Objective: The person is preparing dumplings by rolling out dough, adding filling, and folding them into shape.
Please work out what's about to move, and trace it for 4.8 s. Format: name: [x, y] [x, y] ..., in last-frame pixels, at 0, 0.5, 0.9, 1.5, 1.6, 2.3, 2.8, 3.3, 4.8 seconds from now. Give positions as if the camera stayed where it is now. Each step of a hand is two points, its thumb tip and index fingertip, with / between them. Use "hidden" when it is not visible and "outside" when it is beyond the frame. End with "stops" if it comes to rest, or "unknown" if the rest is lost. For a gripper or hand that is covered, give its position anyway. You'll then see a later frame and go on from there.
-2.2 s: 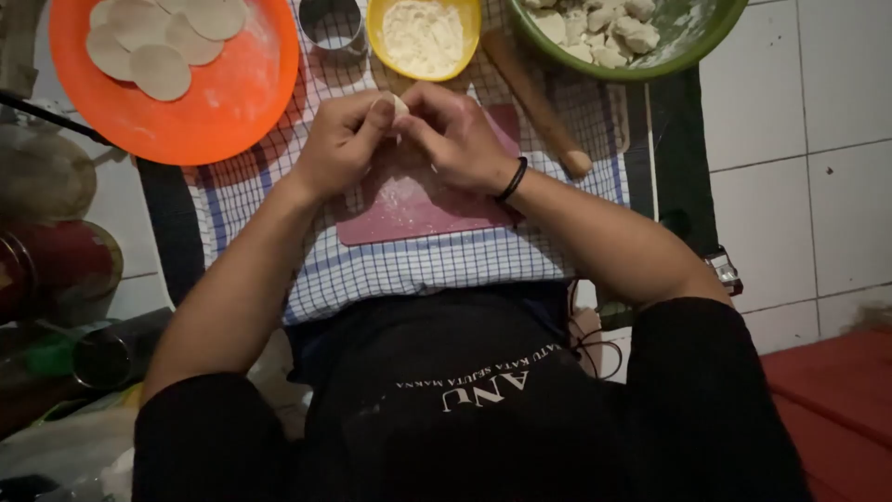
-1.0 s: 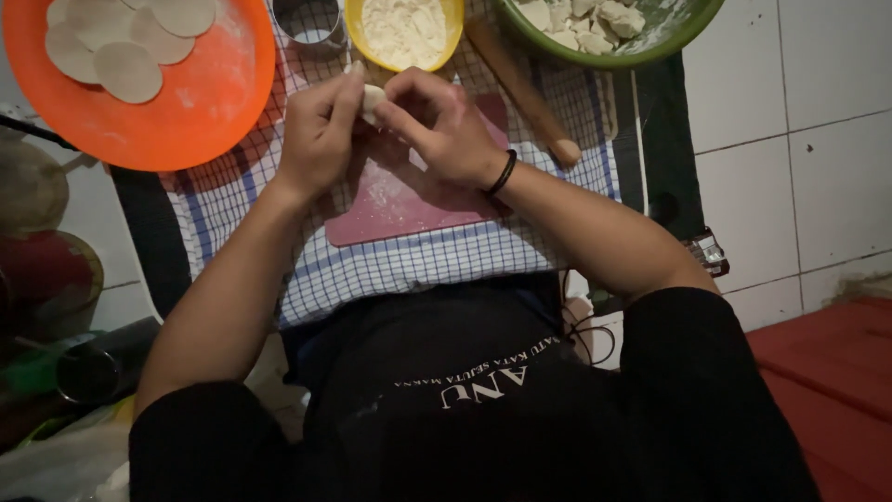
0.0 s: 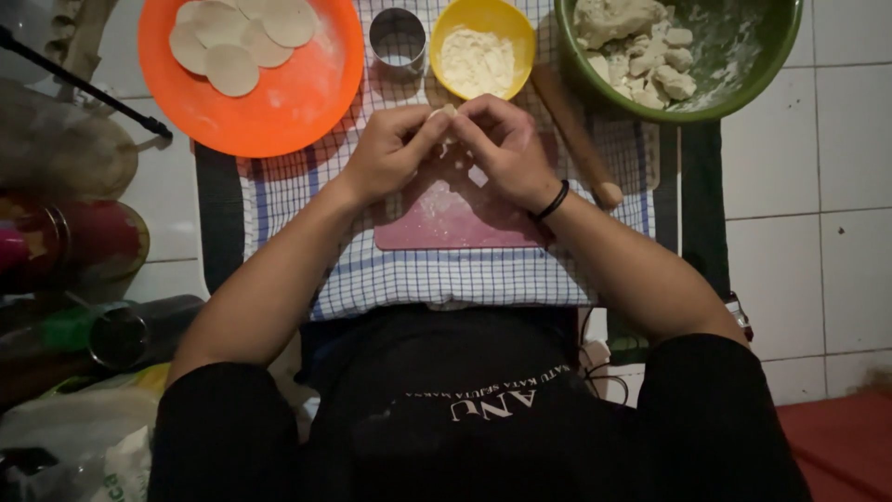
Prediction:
right hand: [453, 128]/[452, 125] [450, 124]/[448, 126] [451, 123]/[449, 125] [451, 123]/[448, 125] [452, 122]/[448, 125] [449, 134]/[447, 132] [448, 135]/[446, 133] [447, 135]/[446, 135] [445, 135]/[442, 146]

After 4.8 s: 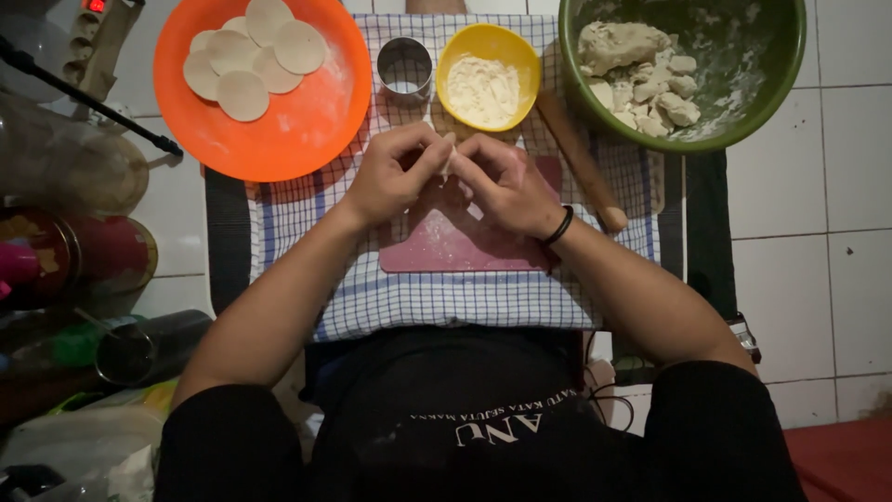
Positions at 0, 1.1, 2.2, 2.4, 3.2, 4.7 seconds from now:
left hand: [454, 143]/[447, 169] [445, 146]/[450, 149] [437, 138]/[449, 147] [445, 142]/[447, 151] [448, 147]/[454, 152] [453, 160]/[451, 142]
right hand: [451, 160]/[448, 171] [446, 172]/[449, 182] [441, 172]/[444, 179] stops

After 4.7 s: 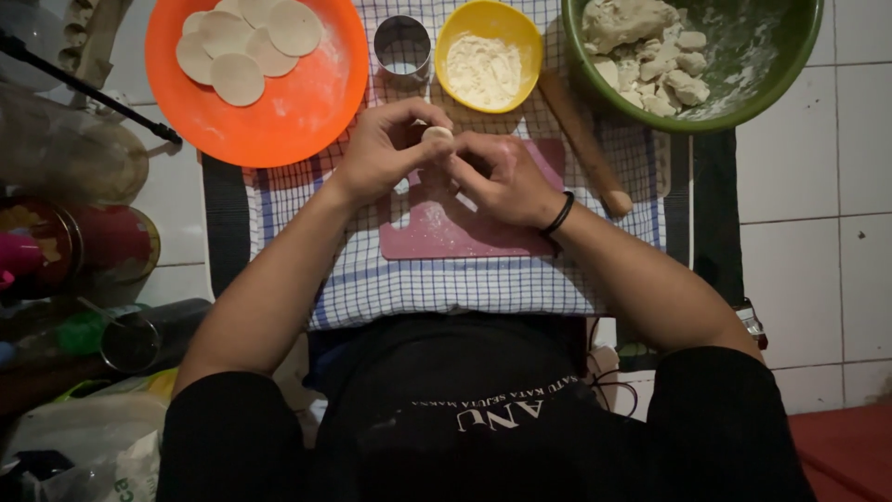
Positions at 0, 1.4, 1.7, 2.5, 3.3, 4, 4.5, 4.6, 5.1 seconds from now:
left hand: [455, 143]/[453, 124] [439, 139]/[436, 138] [437, 126]/[448, 106] [437, 135]/[438, 121] [440, 132]/[446, 119] [440, 134]/[443, 133] [434, 126]/[442, 122] [434, 126]/[442, 121] [439, 140]/[440, 132]

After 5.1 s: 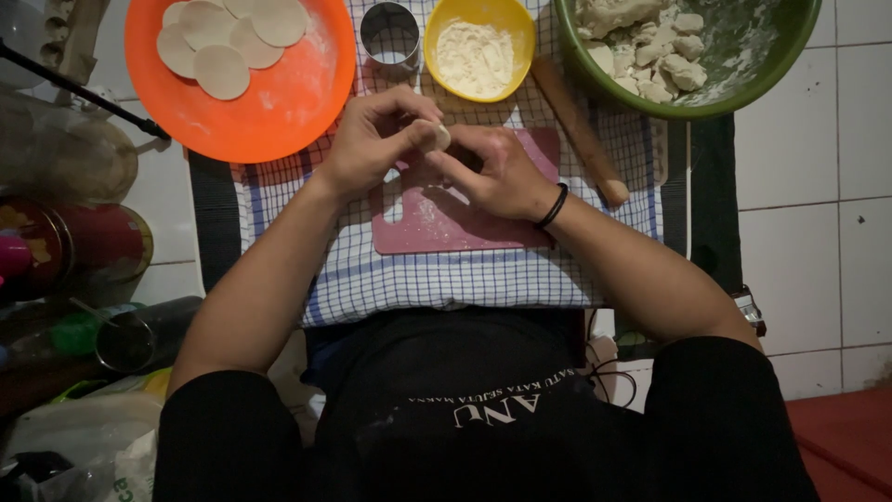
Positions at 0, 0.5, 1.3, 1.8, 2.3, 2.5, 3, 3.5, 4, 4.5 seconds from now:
left hand: [433, 132]/[433, 124] [430, 120]/[433, 115] [427, 120]/[429, 114] [435, 135]/[432, 132] [426, 123]/[429, 104] [432, 134]/[439, 112] [426, 126]/[426, 124] [429, 131]/[434, 115] [425, 128]/[425, 120] [422, 126]/[428, 112]
right hand: [434, 162]/[430, 159] [442, 185]/[438, 148] [421, 145]/[444, 171] [419, 162]/[448, 174] [432, 148]/[438, 162] [429, 148]/[446, 167] [423, 166]/[418, 162] [429, 155]/[421, 159] [424, 158]/[416, 160] [430, 143]/[432, 160]

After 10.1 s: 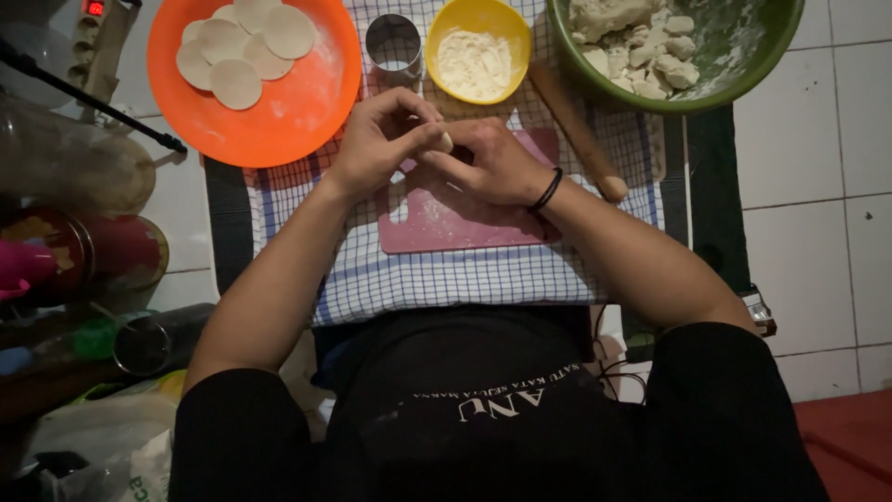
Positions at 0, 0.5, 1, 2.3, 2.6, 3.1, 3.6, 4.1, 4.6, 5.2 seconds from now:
right hand: [427, 161]/[419, 158] [428, 162]/[417, 152] [429, 163]/[420, 154] [432, 158]/[447, 174] [428, 165]/[430, 159] [435, 153]/[438, 159] [426, 147]/[448, 165] [427, 159]/[453, 170] stops

